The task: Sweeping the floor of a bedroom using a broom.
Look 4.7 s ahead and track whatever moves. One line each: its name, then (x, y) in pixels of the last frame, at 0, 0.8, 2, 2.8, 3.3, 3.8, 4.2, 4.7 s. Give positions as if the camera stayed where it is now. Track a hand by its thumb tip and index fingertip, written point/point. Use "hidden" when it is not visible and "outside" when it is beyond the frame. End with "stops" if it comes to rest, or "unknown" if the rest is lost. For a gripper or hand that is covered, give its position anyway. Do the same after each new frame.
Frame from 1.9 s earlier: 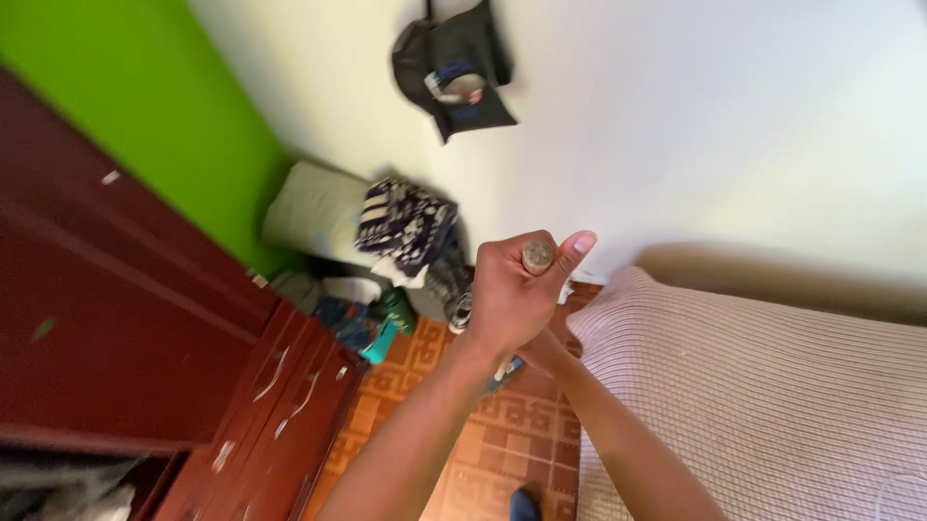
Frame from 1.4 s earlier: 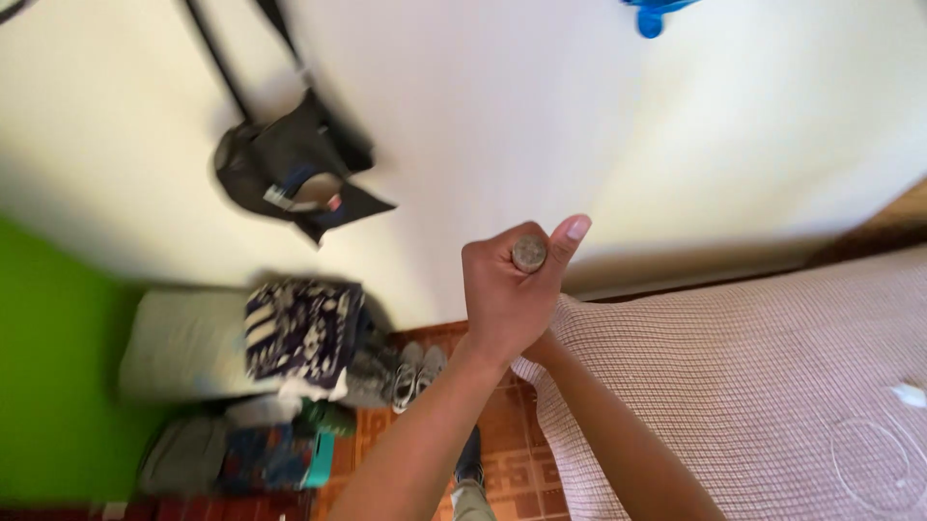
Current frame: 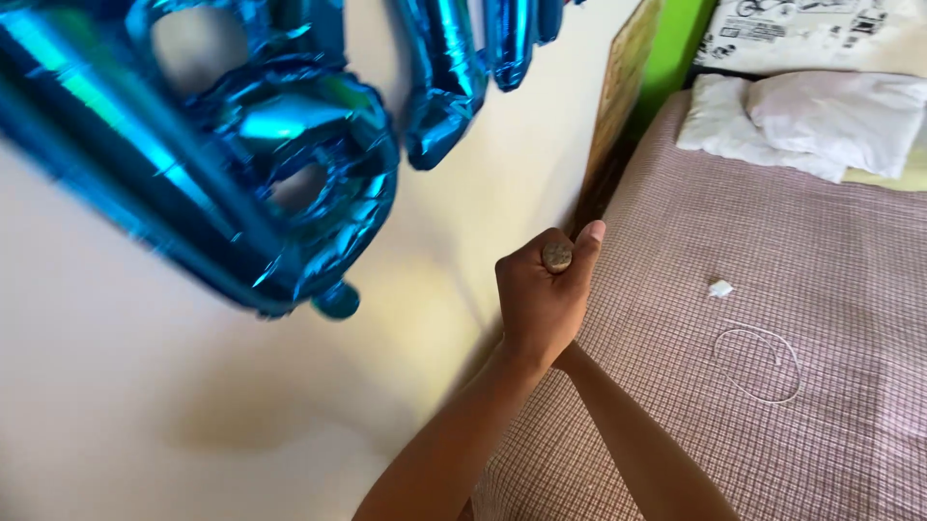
broom with wooden handle and blue head: (556, 297) (567, 211) (551, 250) (515, 283) (474, 321) (433, 381) (377, 455) outside
left hand: (595, 226)/(565, 285) (594, 183)/(572, 204) (553, 251)/(542, 270) (538, 227)/(526, 258) (468, 259)/(464, 299) (413, 321)/(405, 366) (324, 398)/(327, 458) (256, 519)/outside
right hand: (593, 254)/(569, 290) (607, 216)/(583, 228) (534, 275)/(542, 260) (482, 303)/(482, 295) (475, 333)/(479, 331) (441, 403)/(433, 392) (401, 474)/(390, 451) outside

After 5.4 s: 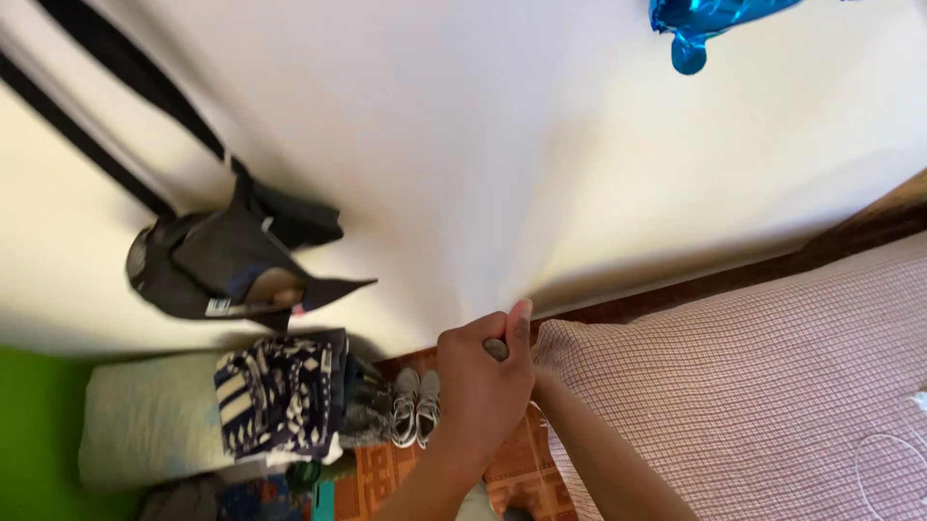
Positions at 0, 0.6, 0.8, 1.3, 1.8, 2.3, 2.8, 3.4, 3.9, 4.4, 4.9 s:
broom with wooden handle and blue head: (507, 365) (518, 461) (535, 484) outside outside outside outside outside outside outside outside
left hand: (526, 304)/(514, 359) (569, 435)/(547, 479) (579, 469)/(547, 503) outside outside outside outside outside outside unknown
right hand: (487, 340)/(484, 349) (547, 374)/(536, 428) (536, 398)/(530, 448) (555, 461)/(552, 504) outside outside outside outside outside outside outside

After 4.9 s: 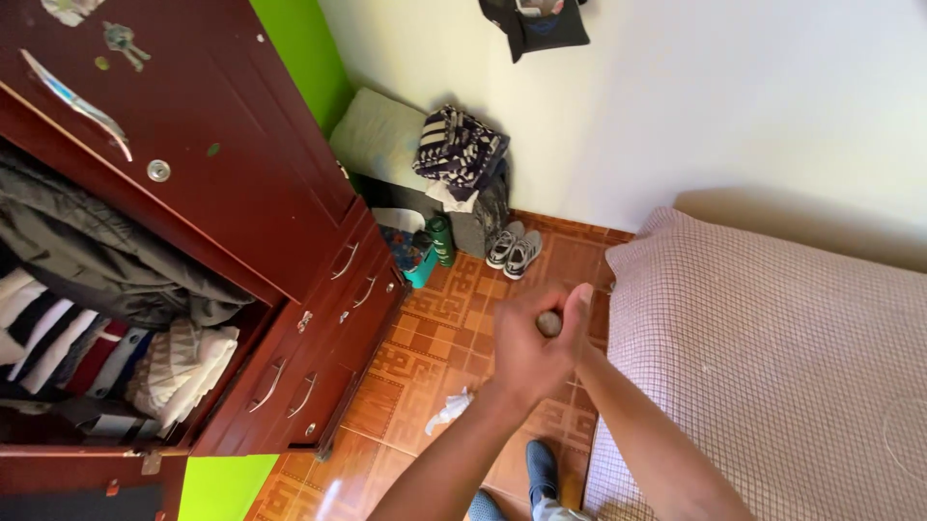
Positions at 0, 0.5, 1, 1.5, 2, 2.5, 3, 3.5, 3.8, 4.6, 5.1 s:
broom with wooden handle and blue head: (547, 342) (548, 360) (518, 384) (585, 352) (556, 377) (508, 386) (513, 335) (533, 298) (588, 202) (792, 21) (860, 29)
left hand: (586, 288)/(577, 313) (587, 319)/(571, 352) (572, 279)/(548, 324) (612, 347)/(602, 362) (579, 332)/(561, 366) (572, 315)/(525, 355) (555, 230)/(533, 270) (602, 166)/(573, 212) (708, 49)/(677, 101) outside outside
right hand: (559, 300)/(542, 310) (523, 330)/(523, 343) (470, 380)/(468, 354) (555, 343)/(559, 337) (534, 382)/(545, 381) (475, 387)/(476, 358) (487, 344)/(491, 328) (504, 313)/(509, 299) (544, 235)/(542, 233) (850, 31)/(796, 42) (886, 62)/(858, 57)

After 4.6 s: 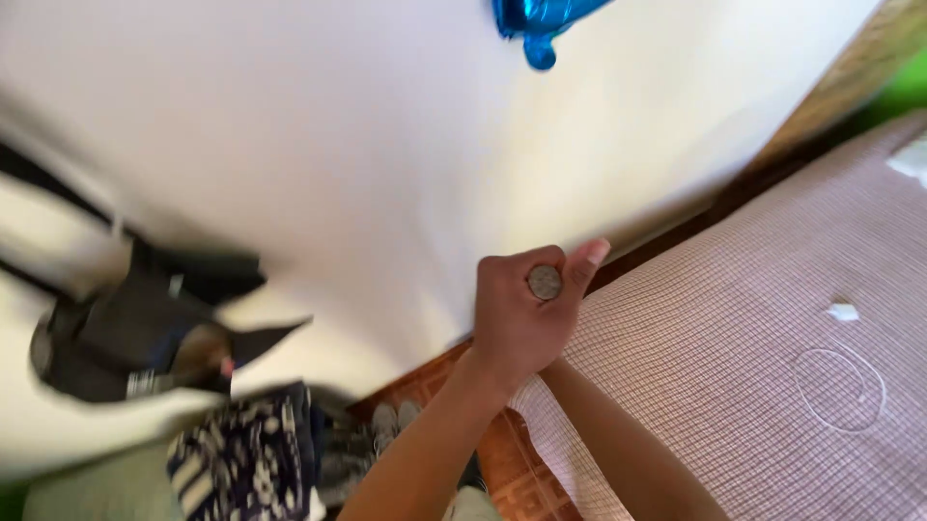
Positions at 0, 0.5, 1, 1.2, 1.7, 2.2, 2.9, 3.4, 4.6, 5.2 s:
broom with wooden handle and blue head: (539, 321) (589, 237) (676, 144) (715, 125) (750, 117) (747, 81) (810, 54) (818, 60) (797, 85) (801, 63)
left hand: (601, 248)/(557, 312) (661, 172)/(606, 217) (756, 79)/(701, 117) (802, 43)/(757, 82) (849, 4)/(804, 45) outside/(781, 26) (822, 48)/(815, 57) (840, 39)/(822, 62) (808, 78)/(795, 86) (798, 44)/(775, 63)
right hand: (595, 270)/(555, 315) (622, 224)/(595, 233) (718, 142)/(687, 163) (758, 127)/(728, 149) (703, 149)/(703, 143) (732, 110)/(714, 116) (782, 94)/(781, 91) (810, 89)/(798, 89) (759, 112)/(780, 100) (748, 87)/(756, 94)

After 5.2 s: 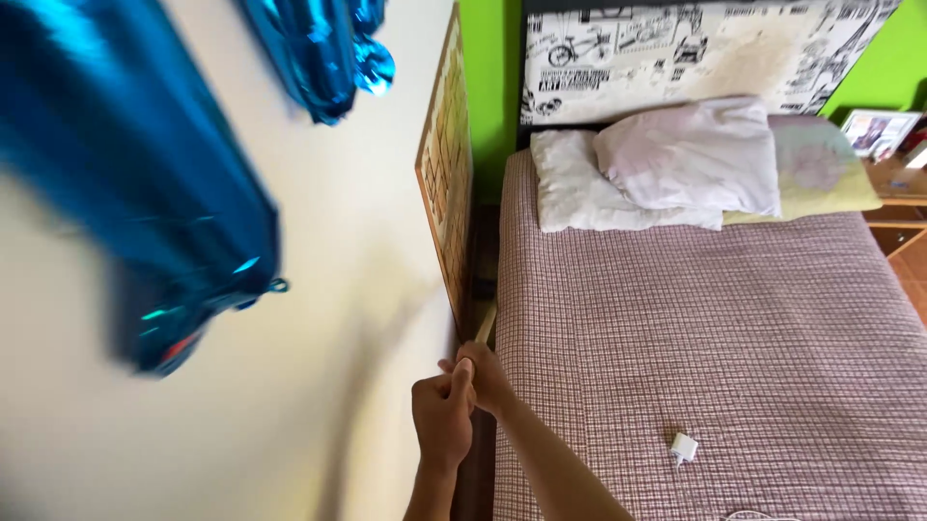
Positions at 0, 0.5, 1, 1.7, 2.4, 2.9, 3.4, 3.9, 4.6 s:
broom with wooden handle and blue head: (481, 336) (514, 440) outside outside outside outside outside hidden hidden
left hand: (465, 362)/(462, 413) (543, 405)/(538, 474) outside outside unknown
right hand: (446, 367)/(462, 369) (496, 393)/(488, 416) (575, 486)/outside outside outside outside outside outside unknown

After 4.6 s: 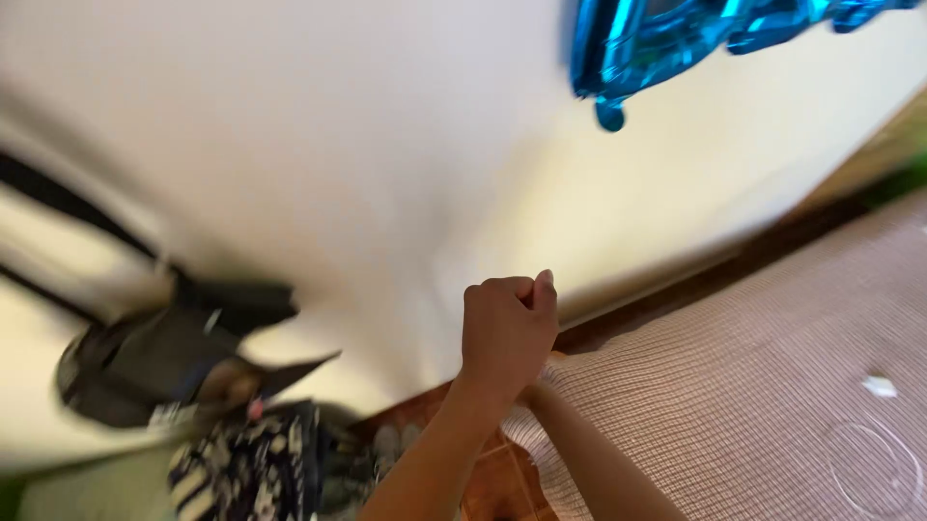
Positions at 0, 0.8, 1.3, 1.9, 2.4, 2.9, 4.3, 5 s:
broom with wooden handle and blue head: (521, 362) (503, 459) outside outside outside outside outside outside
left hand: (545, 275)/(525, 332) (529, 437)/(526, 489) outside outside outside outside outside outside
right hand: (499, 306)/(484, 315) (502, 400)/(497, 424) (563, 503)/outside outside outside outside outside outside

